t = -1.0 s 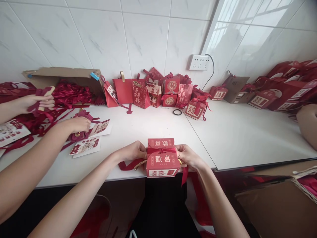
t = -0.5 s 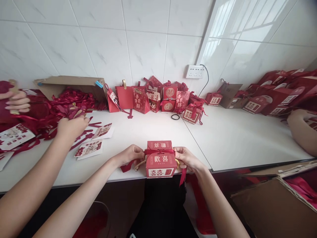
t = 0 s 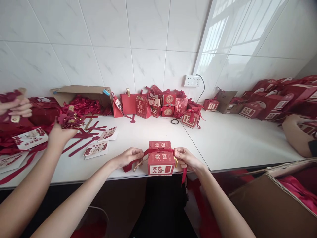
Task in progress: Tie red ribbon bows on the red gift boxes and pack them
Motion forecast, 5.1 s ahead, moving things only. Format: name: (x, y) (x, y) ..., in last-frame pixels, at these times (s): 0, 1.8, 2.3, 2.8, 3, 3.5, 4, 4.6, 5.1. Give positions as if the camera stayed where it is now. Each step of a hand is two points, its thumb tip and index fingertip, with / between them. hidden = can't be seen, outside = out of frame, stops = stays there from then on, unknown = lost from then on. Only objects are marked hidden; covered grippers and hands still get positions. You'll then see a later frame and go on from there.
red satin ribbon: (160, 151) (160, 151) (161, 153) (162, 155) (158, 150) (156, 147) (157, 145) stops
left hand: (145, 154)/(139, 162) (150, 151)/(148, 158) (149, 154)/(147, 160) (153, 157)/(146, 161) (148, 154)/(143, 158) (150, 144)/(149, 145) (150, 145)/(154, 146) (150, 148)/(155, 145) (152, 148)/(149, 148)
right hand: (174, 152)/(179, 157) (172, 151)/(178, 157) (170, 153)/(169, 162) (170, 153)/(170, 162) (174, 150)/(182, 157) (164, 145)/(161, 148) (162, 143)/(156, 143) stops

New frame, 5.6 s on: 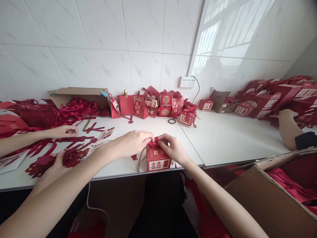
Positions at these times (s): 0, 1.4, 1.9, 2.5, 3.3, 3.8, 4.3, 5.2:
left hand: (149, 138)/(153, 144) (157, 137)/(156, 140) (158, 136)/(156, 137) (155, 138)/(160, 143) (164, 139)/(162, 138) (155, 137)/(156, 142) (158, 141)/(157, 144) (154, 137)/(155, 145)

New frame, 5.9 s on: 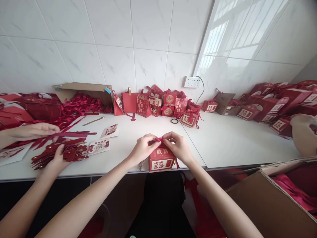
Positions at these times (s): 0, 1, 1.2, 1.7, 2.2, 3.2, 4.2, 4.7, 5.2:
left hand: (160, 142)/(161, 144) (159, 138)/(162, 147) (159, 138)/(164, 144) (156, 138)/(161, 147) (151, 147)/(151, 148) (156, 143)/(150, 153) (151, 146)/(146, 156) (151, 145)/(146, 156) (154, 144)/(149, 136)
right hand: (163, 139)/(162, 139) (167, 140)/(166, 141) (166, 147)/(165, 146) (167, 144)/(165, 146) (177, 146)/(172, 148) (165, 141)/(173, 150) (173, 145)/(179, 152) (172, 148)/(180, 156) (167, 160)/(172, 169)

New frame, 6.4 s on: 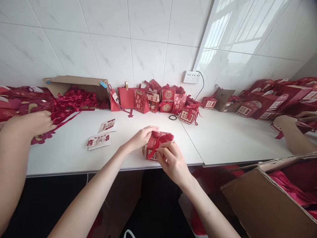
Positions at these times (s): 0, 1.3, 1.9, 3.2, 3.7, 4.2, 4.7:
left hand: (151, 133)/(160, 133) (161, 139)/(160, 141) (163, 137)/(160, 140) (147, 139)/(145, 146) (150, 135)/(151, 138) (155, 139)/(153, 141) (160, 133)/(155, 136)
right hand: (159, 152)/(154, 154) (162, 156)/(159, 156) (183, 132)/(179, 140) (171, 136)/(172, 145) (150, 165)/(150, 145) (166, 155)/(158, 155) (164, 156)/(158, 156)

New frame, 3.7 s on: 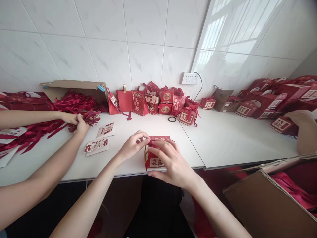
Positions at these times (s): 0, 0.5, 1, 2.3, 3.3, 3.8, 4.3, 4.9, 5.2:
left hand: (150, 139)/(151, 142) (154, 143)/(152, 145) (159, 136)/(154, 140) (150, 146)/(146, 151) (151, 139)/(144, 151) (151, 141)/(144, 153) (151, 141)/(145, 153) (147, 137)/(145, 147) (149, 142)/(147, 148)
right hand: (150, 170)/(149, 149) (167, 160)/(158, 160) (164, 160)/(159, 160) (164, 160)/(159, 160) (151, 180)/(146, 181) (169, 138)/(171, 149) unknown

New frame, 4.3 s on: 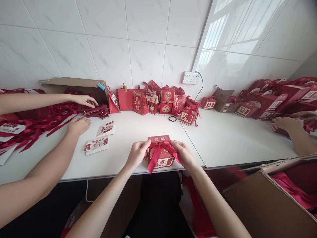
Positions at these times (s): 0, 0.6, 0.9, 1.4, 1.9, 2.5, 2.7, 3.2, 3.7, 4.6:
red gift box with gold characters: (160, 153) (159, 152) (161, 153) (185, 164) (203, 171) (186, 162) (206, 168) (256, 194) (299, 223) hidden
red satin ribbon: (160, 145) (158, 145) (159, 149) (192, 176) (211, 184) (185, 162) (207, 173) (257, 204) outside hidden
left hand: (152, 141)/(146, 153) (147, 136)/(145, 147) (149, 141)/(148, 147) (194, 189)/(194, 194) (208, 194)/(209, 201) (176, 151)/(173, 154) (195, 170)/(197, 170) (252, 210)/(259, 202) outside unknown

